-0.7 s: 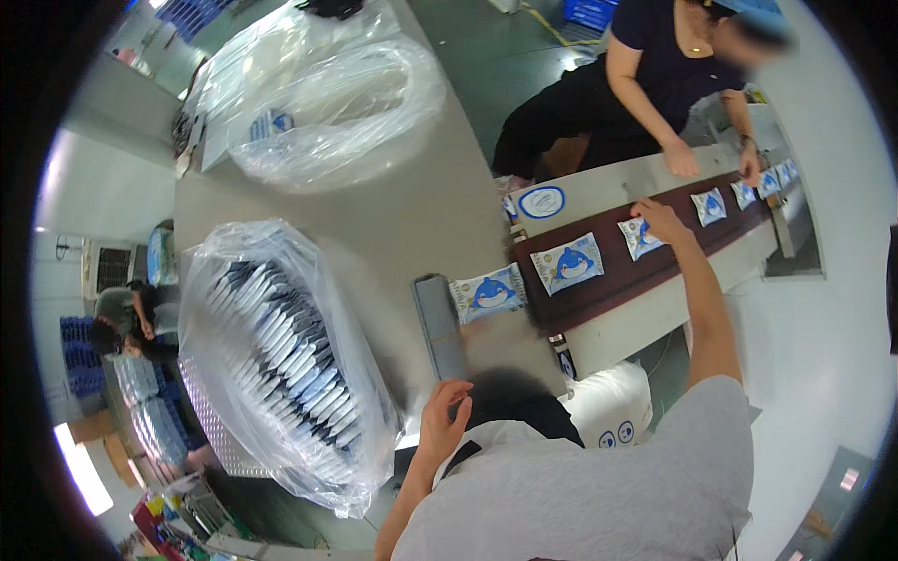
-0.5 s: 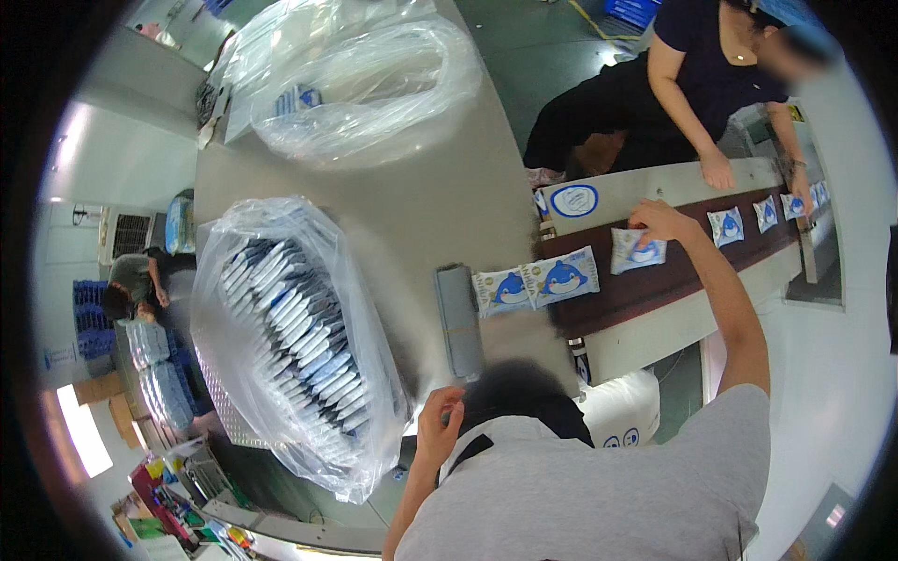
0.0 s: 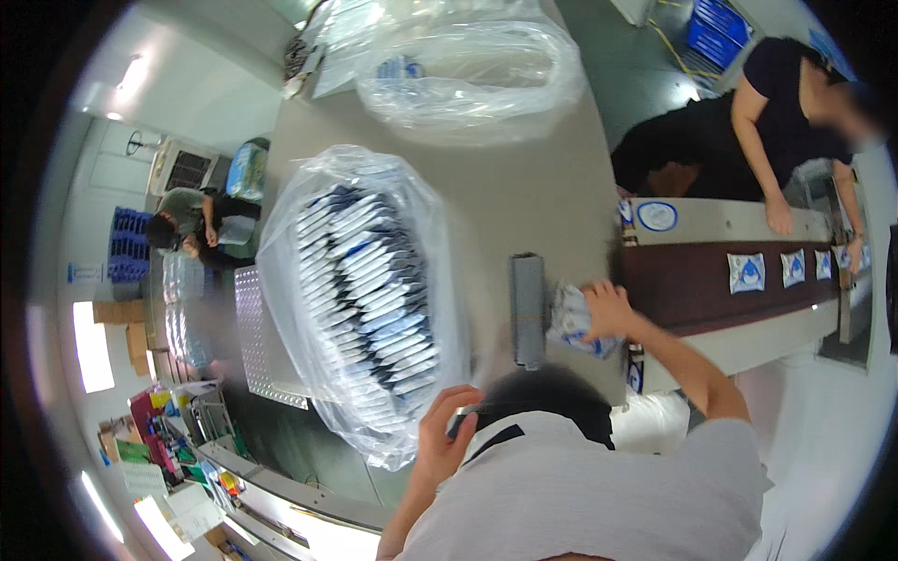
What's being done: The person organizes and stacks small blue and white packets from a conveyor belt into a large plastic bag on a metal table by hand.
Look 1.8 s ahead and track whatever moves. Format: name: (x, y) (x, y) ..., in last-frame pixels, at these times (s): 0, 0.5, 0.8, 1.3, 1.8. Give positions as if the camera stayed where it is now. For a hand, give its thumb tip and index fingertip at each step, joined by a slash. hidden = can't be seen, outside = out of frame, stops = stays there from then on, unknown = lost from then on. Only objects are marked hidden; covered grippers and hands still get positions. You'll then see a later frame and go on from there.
stack of blue and white packets: (579, 320) (513, 262) (340, 182) (368, 193) (356, 181)
large clear plastic bag filled with packets: (365, 302) (365, 302) (379, 270) (343, 270) (399, 270)
left hand: (472, 414)/(475, 395) (339, 177)/(352, 137) (330, 125)/(336, 118) (304, 142)/(302, 114) (363, 400)/(341, 391)
right hand: (588, 342)/(589, 292) (518, 283)/(521, 251) (335, 199)/(345, 162) (362, 214)/(353, 171) (550, 323)/(551, 319)

